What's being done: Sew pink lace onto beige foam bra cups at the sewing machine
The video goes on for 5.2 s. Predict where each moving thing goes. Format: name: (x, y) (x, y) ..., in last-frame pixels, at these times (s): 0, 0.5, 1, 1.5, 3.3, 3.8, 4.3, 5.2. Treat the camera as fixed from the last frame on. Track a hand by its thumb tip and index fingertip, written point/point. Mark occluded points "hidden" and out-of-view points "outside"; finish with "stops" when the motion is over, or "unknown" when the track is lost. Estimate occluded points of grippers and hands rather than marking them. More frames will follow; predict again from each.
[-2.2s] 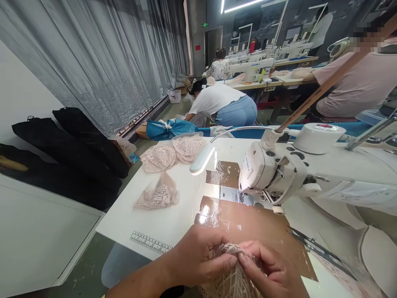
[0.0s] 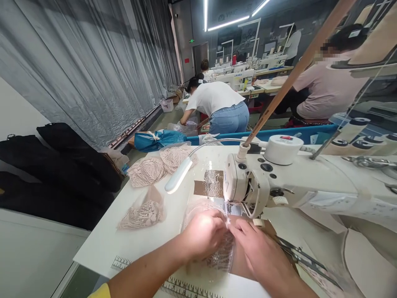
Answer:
beige foam cup with lace and mesh: (210, 232) (208, 218) (207, 214) (206, 210) (140, 219) (137, 221) stops
pink lace piece: (144, 212) (144, 212) (144, 212) (144, 212) hidden (187, 263) outside outside
left hand: (228, 229)/(229, 235) (227, 218)/(232, 217) (223, 215)/(229, 212) (223, 218)/(226, 204) (162, 250)/(162, 220) (172, 261)/(181, 257) outside/(208, 264) outside
right hand: (250, 239)/(229, 228) (252, 230)/(231, 216) (250, 232)/(229, 215) (242, 225)/(230, 217) unknown

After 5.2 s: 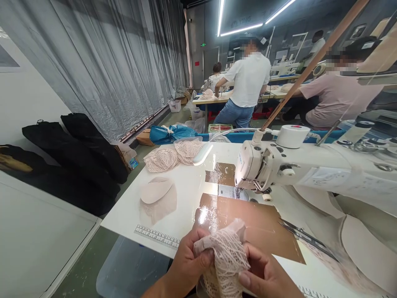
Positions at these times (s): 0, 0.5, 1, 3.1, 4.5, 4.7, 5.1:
pink lace piece: (225, 261) (239, 261) (222, 266) (252, 242) hidden hidden (219, 207)
left hand: (214, 251)/(212, 251) (201, 238)/(205, 238) (231, 278)/(221, 269) (212, 252)/(205, 253) (211, 186)/(210, 195) unknown
right hand: (244, 271)/(238, 262) (261, 245)/(258, 245) (235, 265)/(234, 267) (271, 226)/(269, 238) unknown

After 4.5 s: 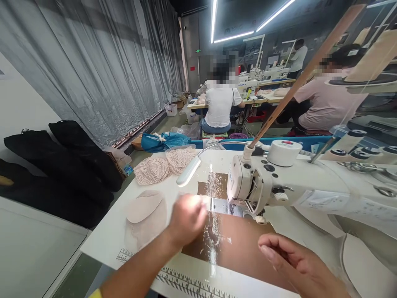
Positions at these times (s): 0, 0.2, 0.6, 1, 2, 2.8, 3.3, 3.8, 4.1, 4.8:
pink lace piece: hidden hidden (211, 225) (213, 211) (214, 209) (216, 245) (225, 253) (226, 253) (222, 246) (215, 228)
beige foam cup pad: hidden hidden (203, 216) (203, 206) hidden (212, 258) (214, 263) (214, 260) (210, 252) (196, 213)

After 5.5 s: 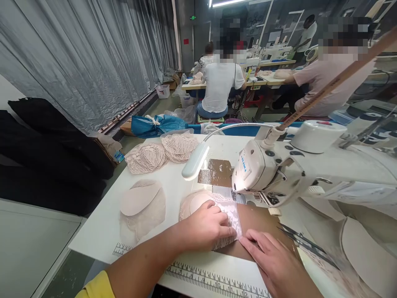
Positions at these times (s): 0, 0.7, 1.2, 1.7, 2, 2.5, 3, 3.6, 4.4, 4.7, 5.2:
pink lace piece: (216, 217) (216, 214) (216, 217) (217, 215) (217, 206) (211, 189) (209, 185) (207, 185) (216, 225) (215, 224) (215, 220)
beige foam cup pad: (200, 202) (200, 203) (199, 203) (199, 202) (200, 193) (203, 188) (203, 180) (202, 180) (220, 229) (221, 233) (223, 231)
left hand: (223, 236)/(235, 234) (228, 237)/(239, 234) (224, 237)/(237, 219) (224, 231)/(236, 215) (220, 219)/(233, 202) (227, 214)/(237, 210) (222, 204)/(235, 199) (222, 203)/(234, 196) (223, 209)/(217, 212) (230, 219)/(234, 213) (232, 220)/(236, 206)
right hand: (265, 256)/(238, 239) (259, 248)/(239, 233) (264, 248)/(239, 234) (261, 241)/(239, 232) (256, 227)/(238, 221) (255, 222)/(235, 211) (255, 216)/(235, 205) (250, 214)/(235, 206) (255, 213)/(239, 206) (255, 214)/(239, 206) (251, 215)/(235, 205)

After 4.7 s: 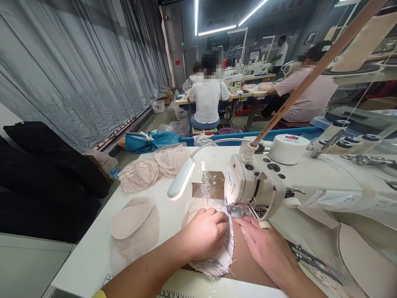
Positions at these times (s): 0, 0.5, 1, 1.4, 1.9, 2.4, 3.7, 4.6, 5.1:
pink lace piece: (211, 242) (211, 237) (209, 231) (210, 235) (210, 236) (210, 234) (209, 214) (208, 212) (207, 202)
beige foam cup pad: (217, 252) (220, 250) (208, 228) (210, 229) (210, 227) (209, 225) (209, 208) (207, 205) (204, 200)
left hand: (225, 236)/(229, 228) (227, 236)/(231, 220) (191, 205)/(188, 210) (213, 222)/(213, 213) (213, 226)/(212, 223) (211, 225)/(210, 223) (207, 205)/(206, 195) (194, 214)/(184, 215) (224, 226)/(227, 222)
right hand: (249, 227)/(234, 219) (246, 229)/(230, 219) (238, 250)/(232, 255) (238, 247)/(234, 253) (249, 236)/(235, 235) (249, 238)/(231, 231) (247, 233)/(228, 225) (250, 230)/(233, 219) (245, 236)/(225, 228)

